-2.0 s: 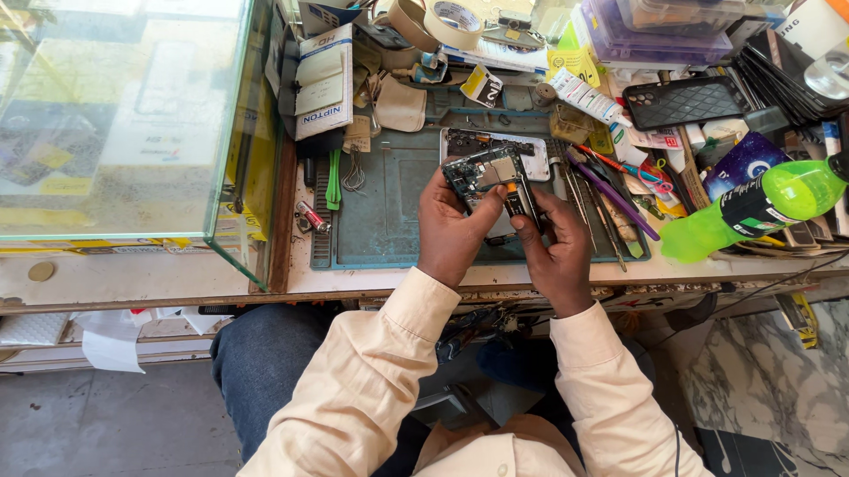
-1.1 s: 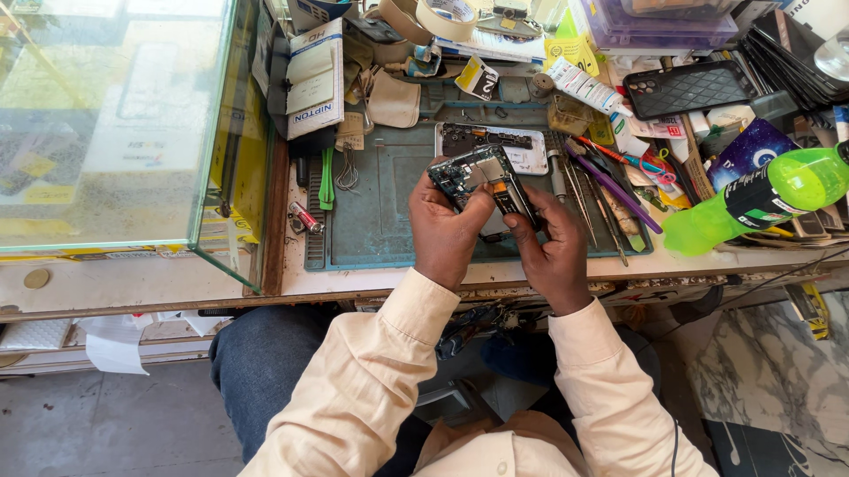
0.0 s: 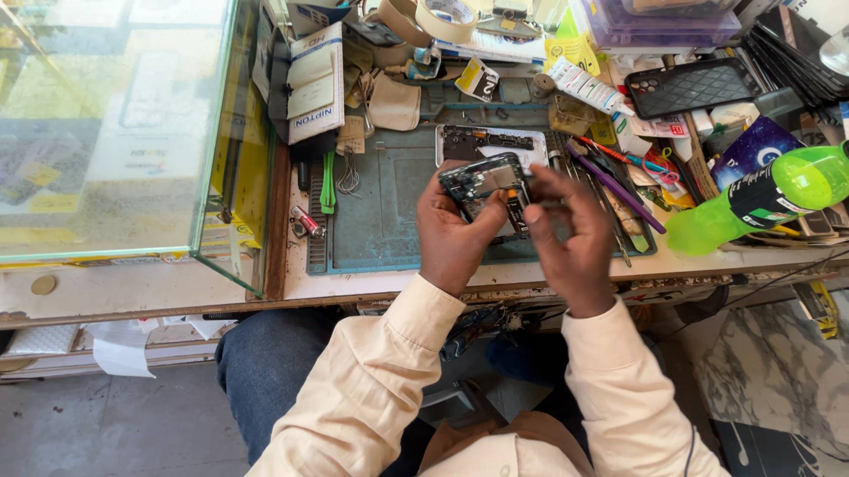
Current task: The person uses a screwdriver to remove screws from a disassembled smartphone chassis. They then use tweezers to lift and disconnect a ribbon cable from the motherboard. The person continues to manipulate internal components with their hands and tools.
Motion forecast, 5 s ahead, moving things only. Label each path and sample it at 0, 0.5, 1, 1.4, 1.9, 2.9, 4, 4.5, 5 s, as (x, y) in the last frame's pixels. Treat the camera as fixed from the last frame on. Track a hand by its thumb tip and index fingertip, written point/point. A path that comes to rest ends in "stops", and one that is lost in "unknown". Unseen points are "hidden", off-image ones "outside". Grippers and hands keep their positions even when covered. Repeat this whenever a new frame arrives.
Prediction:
black opened smartphone chassis: (490, 193) (504, 201) (511, 204) (507, 199) (503, 197) (506, 202) (487, 184) (466, 184) (444, 202)
left hand: (502, 194)/(487, 175) (519, 208)/(507, 184) (524, 208)/(513, 193) (518, 205)/(508, 190) (513, 203)/(506, 184) (515, 207)/(507, 196) (495, 187)/(483, 167) (399, 162)/(423, 155) (379, 147)/(402, 134)
right hand: (524, 210)/(533, 171) (529, 202)/(540, 188) (534, 203)/(544, 191) (531, 203)/(541, 192) (525, 200)/(535, 185) (528, 205)/(544, 199) (510, 211)/(518, 180) (477, 240)/(508, 168) (469, 252)/(497, 172)

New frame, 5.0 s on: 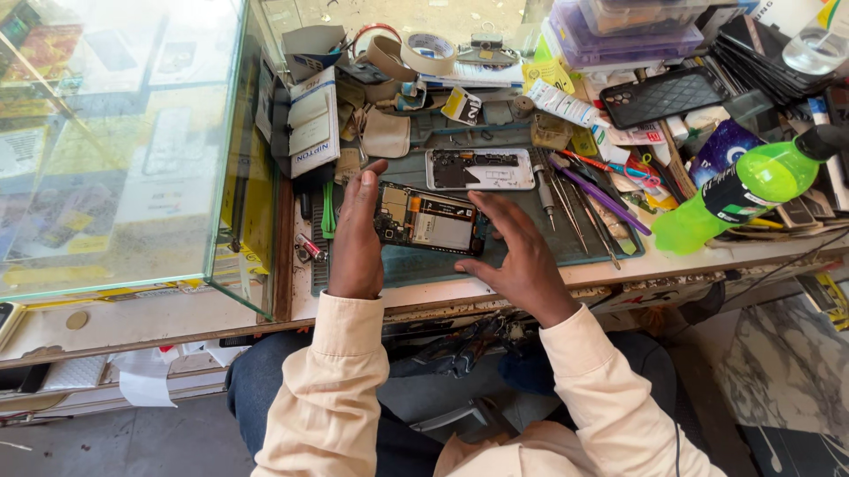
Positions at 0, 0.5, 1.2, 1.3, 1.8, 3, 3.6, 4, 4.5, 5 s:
black opened smartphone chassis: (428, 220) (448, 223) (464, 235) (464, 236) (467, 235) (469, 233) (465, 235) (467, 235) (465, 240) (471, 236)
left hand: (364, 175)/(386, 162) (401, 194)/(400, 178) (420, 234)/(423, 211) (421, 234)/(424, 210) (424, 239)/(427, 212) (454, 279)/(436, 226) (452, 281)/(435, 229) (451, 275)/(436, 228) (447, 255)/(435, 219) (481, 273)/(460, 197)
right hand: (457, 265)/(475, 189) (478, 259)/(486, 188) (501, 263)/(506, 182) (501, 262)/(505, 183) (503, 259)/(507, 190) (498, 252)/(510, 209) (494, 253)/(508, 231) (497, 250)/(511, 231) (525, 222)/(530, 211) (512, 214)/(511, 211)

